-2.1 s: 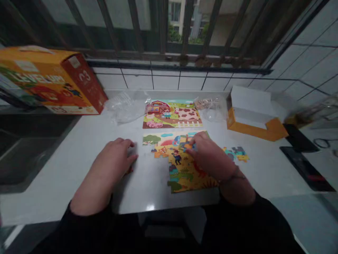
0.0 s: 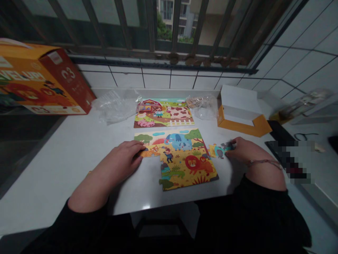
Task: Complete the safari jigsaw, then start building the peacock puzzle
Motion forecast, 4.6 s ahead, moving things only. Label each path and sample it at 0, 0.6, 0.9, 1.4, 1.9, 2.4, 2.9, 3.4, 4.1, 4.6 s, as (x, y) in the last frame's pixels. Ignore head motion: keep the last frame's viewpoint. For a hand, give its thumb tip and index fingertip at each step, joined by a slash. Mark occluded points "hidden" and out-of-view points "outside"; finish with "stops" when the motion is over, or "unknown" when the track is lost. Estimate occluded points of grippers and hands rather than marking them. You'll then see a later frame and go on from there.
blue and grey jigsaw piece: (229, 147) (185, 147) (161, 163) (155, 163) (148, 164) (142, 164) stops
yellow and teal hippo jigsaw piece: (217, 152) (217, 152) (217, 152) (217, 152) (215, 150) (214, 149) (215, 149) (214, 148) (207, 140) (163, 157)
left hand: (140, 156)/(145, 150) (141, 156)/(146, 151) (141, 158)/(146, 151) (154, 172)/(159, 156) (148, 170)/(153, 156) (140, 172)/(143, 159) (137, 174)/(140, 165) (140, 174)/(141, 166) (141, 168)/(141, 167) (140, 169)/(141, 167)
right hand: (227, 153)/(231, 145) (188, 151)/(188, 149) (167, 164)/(164, 155) (165, 154)/(160, 152) (207, 144)/(211, 139) (217, 152)/(217, 148) (213, 155)/(219, 153) (211, 155)/(218, 152) (206, 140)/(205, 134) (165, 157)/(165, 145)

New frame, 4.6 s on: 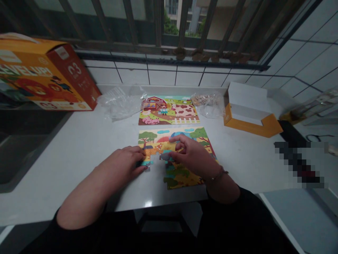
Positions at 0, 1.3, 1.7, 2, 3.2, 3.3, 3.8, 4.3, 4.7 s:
yellow and teal hippo jigsaw piece: (168, 155) (157, 164) stops
teal and yellow corner jigsaw piece: (116, 163) (116, 163) (118, 170) (141, 183) (160, 179) (159, 180) (145, 183) stops
left hand: (145, 167)/(145, 165) (99, 173)/(105, 162) (117, 176)/(119, 162) (141, 187)/(144, 168) (157, 188)/(160, 173) (153, 188)/(158, 174) (140, 189)/(149, 174) (137, 188)/(146, 178) (142, 187)/(147, 176)
right hand: (170, 155)/(170, 143) (158, 164)/(161, 165) (160, 162)/(162, 166) (169, 145)/(169, 152) (169, 146)/(170, 151) (169, 146)/(170, 151) (169, 146)/(170, 152) (167, 151)/(169, 154) (166, 153)/(168, 153)

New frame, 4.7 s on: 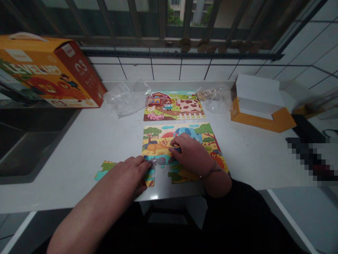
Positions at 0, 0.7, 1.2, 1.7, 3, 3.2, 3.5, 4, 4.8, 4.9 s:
teal and yellow corner jigsaw piece: (150, 176) hidden hidden (147, 182) stops
green and teal jigsaw piece: (105, 170) (105, 170) (105, 170) (105, 173) (160, 175) (158, 178) (154, 174) (156, 171) (149, 167) (150, 167)
left hand: (148, 180)/(153, 170) (140, 186)/(156, 171) (150, 188)/(156, 170) (108, 178)/(101, 165) (154, 178)/(153, 165) (160, 174)/(155, 173) (161, 173)/(150, 172) (154, 167)/(150, 169) (152, 172)/(148, 169) (152, 172)/(152, 170)
right hand: (171, 148)/(173, 148) (172, 148)/(173, 147) (172, 149)/(173, 147) (172, 150)/(173, 148) (165, 167)/(157, 160) (160, 169)/(155, 159) (162, 167)/(158, 160) (163, 162)/(161, 160) (154, 183)/(155, 168) (154, 177)/(160, 172)

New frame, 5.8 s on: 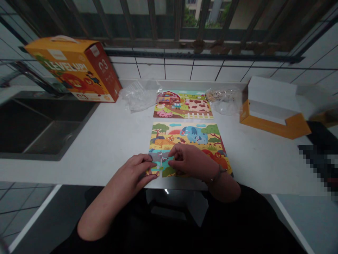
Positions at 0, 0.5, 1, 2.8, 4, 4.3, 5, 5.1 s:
safari jigsaw puzzle: (187, 147) (187, 147) (187, 147) (147, 153) (121, 130) (129, 124) (136, 111) (136, 109)
blue and grey jigsaw piece: (154, 155) (154, 155) (154, 155) (111, 162) (88, 138) (94, 131) (105, 115) (106, 112)
teal and yellow corner jigsaw piece: (154, 170) (154, 170) (154, 170) (108, 179) (84, 151) (92, 141) (103, 123) (104, 120)
crumpled empty clear plastic bag: (140, 96) (140, 96) (140, 96) (140, 96) (164, 101) (195, 101) (188, 104) (188, 104)
left hand: (155, 176)/(156, 167) (155, 175)/(159, 167) (161, 177)/(159, 173) (151, 174)/(156, 154) (127, 143)/(128, 131) (133, 137)/(135, 125) (139, 121)/(141, 113) (140, 118)/(142, 111)
right hand: (172, 163)/(170, 158) (170, 164)/(171, 160) (171, 165)/(169, 165) unknown

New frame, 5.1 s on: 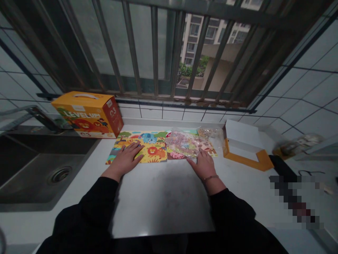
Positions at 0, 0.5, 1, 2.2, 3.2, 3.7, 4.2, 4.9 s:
safari jigsaw puzzle: (139, 147) (142, 139) stops
blue and grey jigsaw piece: (112, 152) (118, 144) (122, 141) stops
teal and yellow corner jigsaw piece: (109, 159) (114, 150) (119, 148) stops
crumpled empty clear plastic bag: (183, 143) (183, 143) (176, 136) (149, 134) stops
clear plastic puzzle-piece bag: (212, 136) (212, 136) (212, 136) (195, 145) stops
stack of peacock puzzle pieces: (206, 133) (206, 133) (206, 133) (191, 143) (188, 146) (188, 147) (189, 146) (188, 144)
left hand: (142, 155)/(143, 146) (144, 146)/(145, 139) (160, 149)/(160, 137) (169, 153)/(173, 150) (180, 156)/(180, 146) (179, 153)/(179, 146) (179, 155)/(179, 146) (182, 153)/(183, 145)
right hand: (189, 158)/(196, 150) (186, 152)/(195, 147) (186, 147)/(184, 143) (192, 162)/(192, 167) (198, 156)/(195, 146) (202, 154)/(198, 157) (197, 155)/(196, 141) (189, 148)/(192, 137)

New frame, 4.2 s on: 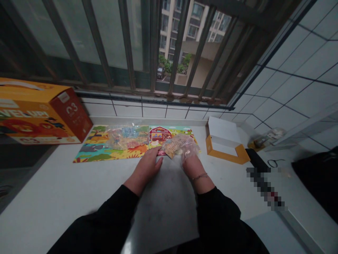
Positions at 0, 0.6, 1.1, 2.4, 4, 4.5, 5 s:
clear plastic puzzle-piece bag: (181, 147) (180, 147) (178, 147) (180, 146) (177, 129) stops
stack of peacock puzzle pieces: (173, 147) (171, 145) (169, 144) (171, 145) (175, 163) (160, 180) (157, 183)
right hand: (182, 156)/(180, 141) (173, 149)/(176, 137) (171, 151)/(173, 137) (166, 151)/(166, 139) (167, 175)/(168, 155) (154, 196)/(158, 165) (151, 193)/(157, 165)

